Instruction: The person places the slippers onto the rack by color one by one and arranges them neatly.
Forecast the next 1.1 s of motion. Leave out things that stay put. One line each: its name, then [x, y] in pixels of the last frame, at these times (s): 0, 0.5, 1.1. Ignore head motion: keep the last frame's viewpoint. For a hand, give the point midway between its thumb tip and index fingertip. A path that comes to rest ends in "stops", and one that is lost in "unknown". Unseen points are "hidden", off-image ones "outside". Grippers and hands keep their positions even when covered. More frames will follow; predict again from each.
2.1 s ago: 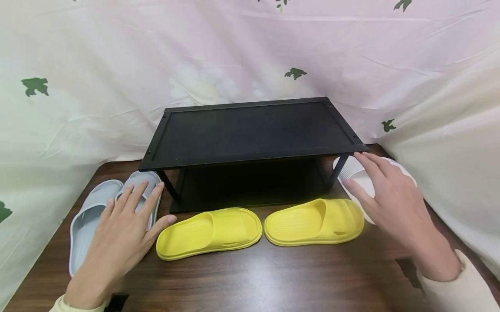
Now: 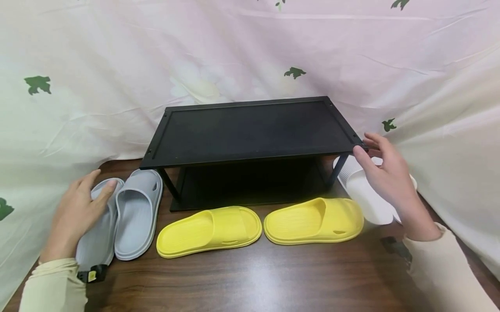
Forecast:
left hand: [104, 175] [107, 186] [101, 195]
right hand: [368, 139] [360, 140] [358, 140]

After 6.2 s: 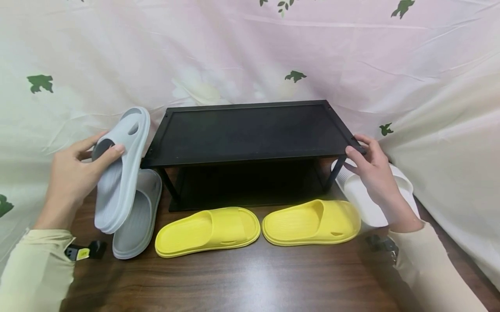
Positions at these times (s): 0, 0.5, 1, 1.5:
gray slipper: [121, 169] [129, 163] [134, 162] [140, 151]
left hand: [112, 139] [124, 131] [134, 129] [144, 116]

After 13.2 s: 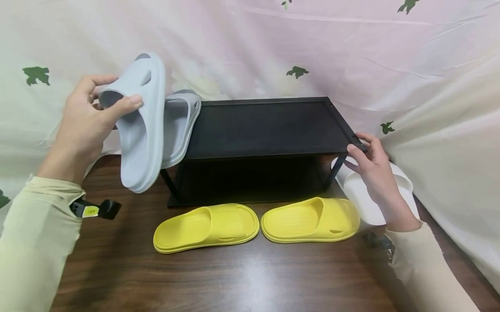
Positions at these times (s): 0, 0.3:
gray slipper: [140, 120] [150, 120]
left hand: [131, 90] [143, 87]

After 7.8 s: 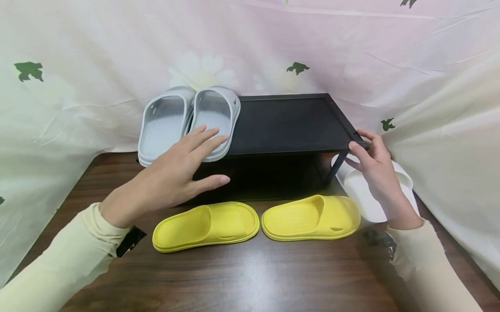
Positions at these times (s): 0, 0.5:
left hand: [229, 159] [238, 183]

